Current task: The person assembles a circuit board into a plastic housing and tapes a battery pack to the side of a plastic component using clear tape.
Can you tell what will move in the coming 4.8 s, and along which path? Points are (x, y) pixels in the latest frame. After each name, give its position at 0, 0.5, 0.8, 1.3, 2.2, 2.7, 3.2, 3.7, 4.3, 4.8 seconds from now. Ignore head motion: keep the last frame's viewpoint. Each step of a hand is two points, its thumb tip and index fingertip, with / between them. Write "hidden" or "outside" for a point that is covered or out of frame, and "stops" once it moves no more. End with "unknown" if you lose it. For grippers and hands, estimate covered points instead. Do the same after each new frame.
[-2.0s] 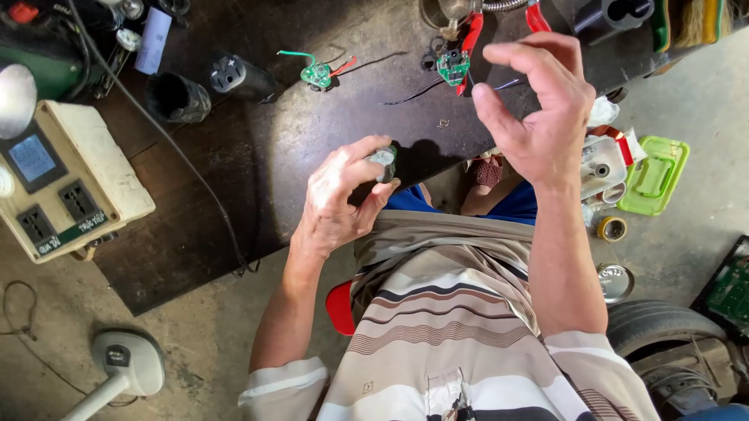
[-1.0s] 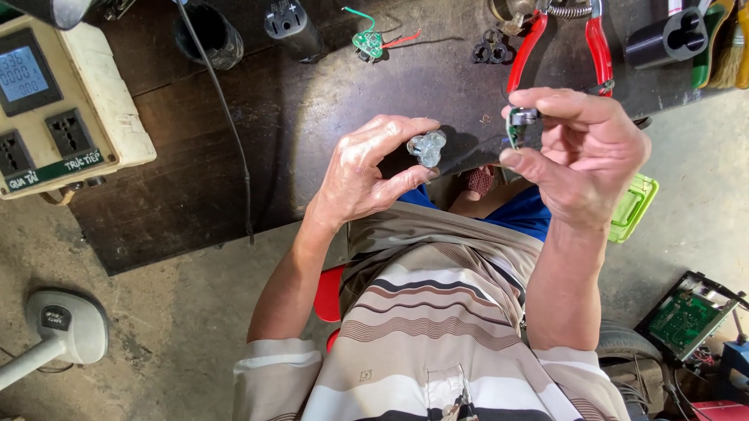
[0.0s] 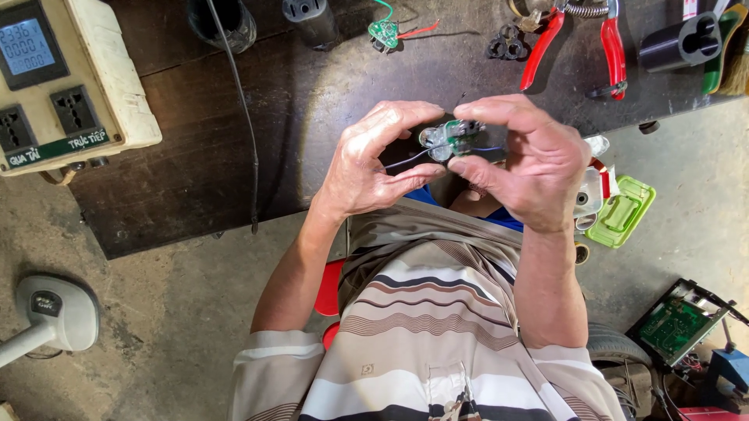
green circuit board with black and blue wires: (461, 137) (508, 128) (503, 120) (483, 117) (468, 126) (454, 136) (442, 139) stops
left hand: (443, 170)/(437, 116) (440, 166)/(437, 116) (433, 162)/(427, 116) (442, 171)/(430, 115) (439, 153)/(441, 120) (396, 175)/(393, 156) (403, 159)/(405, 161) (415, 155)/(411, 154) (417, 154)/(415, 153) (420, 151)/(419, 151)
right hand: (449, 160)/(472, 114) (494, 160)/(531, 103) (487, 147)/(525, 107) (467, 143)/(505, 97) (460, 151)/(492, 110) (445, 160)/(471, 115) (433, 161)/(458, 118) (450, 159)/(463, 125) (455, 137)/(459, 118) (455, 132)/(455, 124)

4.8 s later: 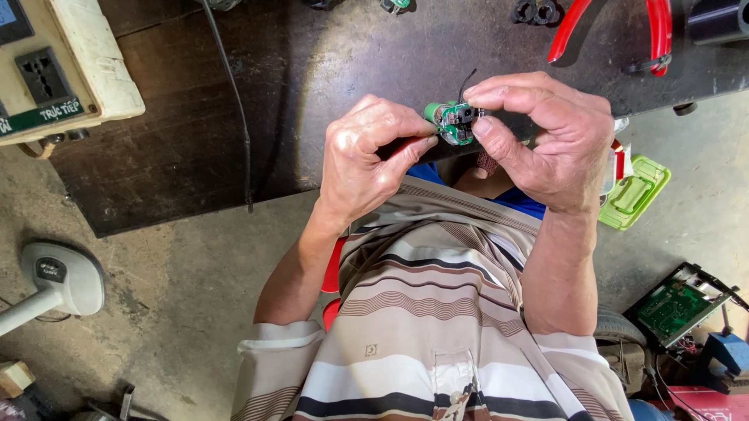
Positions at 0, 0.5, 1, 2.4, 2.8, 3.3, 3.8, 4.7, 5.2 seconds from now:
green three-cell battery pack: (437, 116) (437, 116) (455, 114) (449, 120) (455, 121) (461, 110) (446, 113) (422, 105) (425, 104)
green circuit board with black and blue wires: (458, 123) (459, 122) (472, 112) (463, 119) (465, 119) (461, 95) (431, 73) (409, 76) (406, 80)
left hand: (432, 133)/(431, 133) (424, 150)/(417, 116) (430, 116)/(466, 135) (471, 154)/(443, 90) (466, 156)/(452, 115) (469, 132)/(469, 111) (441, 119)/(413, 68) (403, 99)/(408, 71) (405, 100)/(403, 79)
right hand: (475, 113)/(475, 103) (475, 110)/(476, 100) (502, 111)/(511, 76) (492, 192)/(494, 193) (537, 147)/(537, 147) (507, 151)/(509, 157) (486, 178)/(499, 165) (435, 187)/(466, 176) (430, 169)/(451, 162)

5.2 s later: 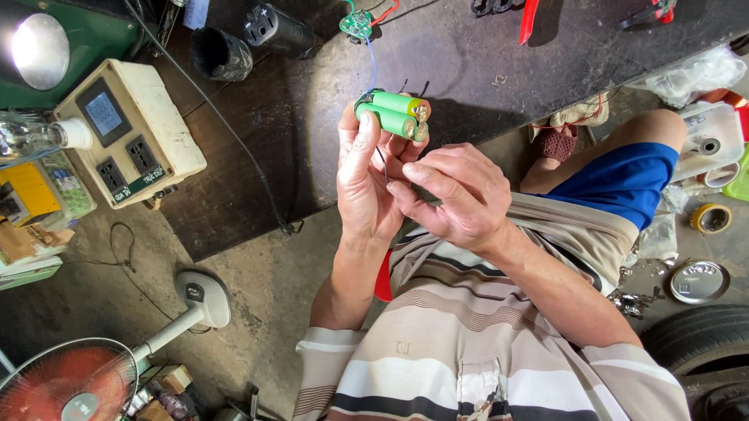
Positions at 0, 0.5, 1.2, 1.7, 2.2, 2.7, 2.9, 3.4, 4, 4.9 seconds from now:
green three-cell battery pack: (396, 116) (397, 124) (401, 128) (403, 131) (396, 133) (397, 128) (389, 124) (375, 122) (378, 120) (381, 117)
green circuit board with black and blue wires: (367, 101) (369, 105) (370, 111) (377, 120) (385, 125) (383, 115) (379, 112) (399, 115) (420, 97) (503, 46)
left hand: (368, 118)/(367, 100) (369, 128)/(369, 107) (383, 140)/(360, 110) (406, 153)/(344, 112) (408, 155)/(337, 110) (402, 148)/(359, 97) (396, 146)/(352, 92) (396, 137)/(360, 97) (390, 139)/(372, 100) (396, 139)/(378, 92)
right hand: (396, 175)/(403, 166) (404, 184)/(397, 172) (423, 163)/(425, 164) (434, 157)/(445, 156) (425, 148)/(438, 150) (423, 150)/(437, 149) (416, 147)/(432, 148) (374, 141)/(385, 79) (405, 82)/(408, 65) (511, 37)/(509, 20)

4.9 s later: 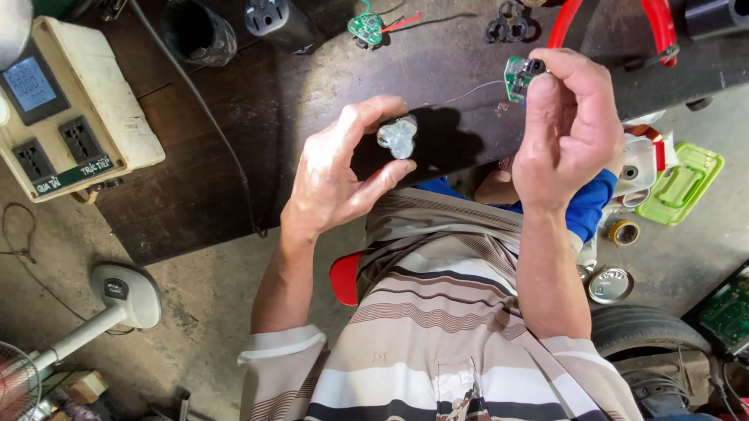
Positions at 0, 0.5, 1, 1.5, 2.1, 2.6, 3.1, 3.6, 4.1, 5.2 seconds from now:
green three-cell battery pack: (398, 136) (400, 132) (384, 128) (382, 128) (385, 135) (395, 130) (395, 134) (395, 127) (391, 130) (388, 139)
green circuit board with black and blue wires: (521, 78) (475, 67) (475, 67) (475, 67) (475, 67) (475, 67) (462, 85) (462, 96) (474, 95) (426, 126)
left hand: (411, 160)/(398, 109) (407, 155)/(402, 109) (398, 153)/(383, 97) (396, 155)/(384, 98) (394, 155)/(391, 119) (399, 155)/(397, 153) (391, 141)/(391, 155) (387, 139)/(391, 151) (380, 139)/(395, 148) (389, 153)/(376, 123)
right hand: (548, 78)/(542, 59) (420, 143)/(424, 115) (398, 132)/(395, 125) (397, 125)/(400, 120) (492, 122)/(507, 148) (466, 85)/(513, 41) (452, 82)/(469, 61) (445, 108)/(471, 72) (450, 117)/(479, 73) (405, 154)/(434, 106)

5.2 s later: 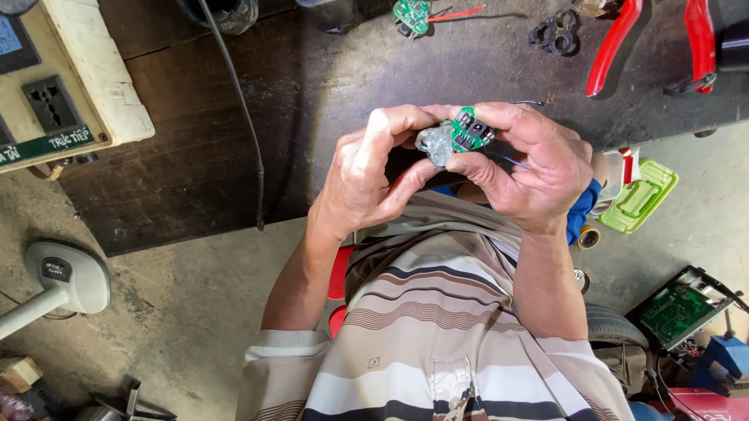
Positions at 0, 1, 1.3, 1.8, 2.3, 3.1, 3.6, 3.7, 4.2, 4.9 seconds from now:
green circuit board with black and blue wires: (469, 131) (466, 130) (465, 126) (469, 125) (503, 123) (450, 149) stops
left hand: (434, 158)/(426, 124) (436, 161)/(425, 122) (422, 149)/(431, 167) (435, 157)/(437, 161) (437, 159)/(440, 150) (422, 239)/(396, 94) (425, 178)/(408, 123) (430, 175)/(409, 122) (442, 168)/(426, 126) (444, 167)/(435, 128)
right hand: (449, 159)/(484, 111) (452, 150)/(481, 114) (454, 151)/(479, 105) (475, 139)/(482, 104) (513, 133)/(521, 104) (459, 150)/(463, 134) (455, 146)/(455, 133) (455, 146)/(454, 132) (460, 144)/(459, 128) (460, 151)/(459, 134)

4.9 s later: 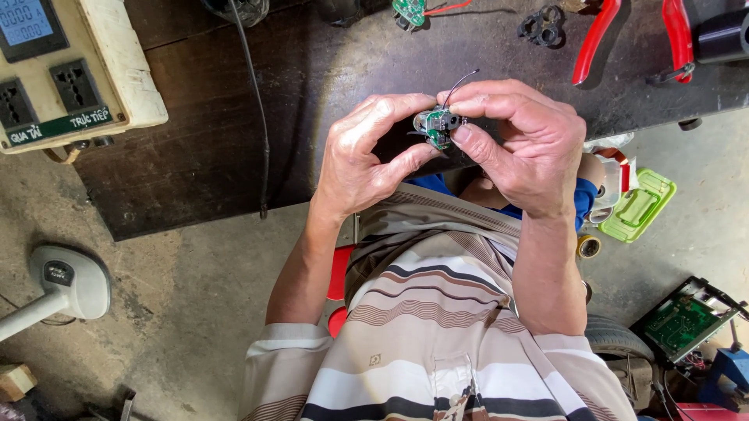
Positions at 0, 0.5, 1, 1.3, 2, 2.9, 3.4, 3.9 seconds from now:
green three-cell battery pack: (424, 123) (427, 123) (439, 124) (434, 125) (424, 123) (430, 119) stops
green circuit board with black and blue wires: (440, 126) (452, 125) (490, 117) (467, 122) (439, 125) (443, 124) (462, 132) (456, 137)
left hand: (438, 143)/(429, 104) (439, 168)/(421, 93) (446, 146)/(440, 105) (449, 159)/(438, 95) (425, 144)/(411, 114) (411, 126)/(412, 106) (426, 122)/(418, 122) (418, 113)/(417, 125)
right hand: (452, 122)/(451, 108) (466, 118)/(465, 106) (502, 118)/(502, 96) (483, 118)/(481, 102) (456, 117)/(458, 107) (458, 113)/(460, 106) (480, 127)/(477, 115) (478, 131)/(465, 119)

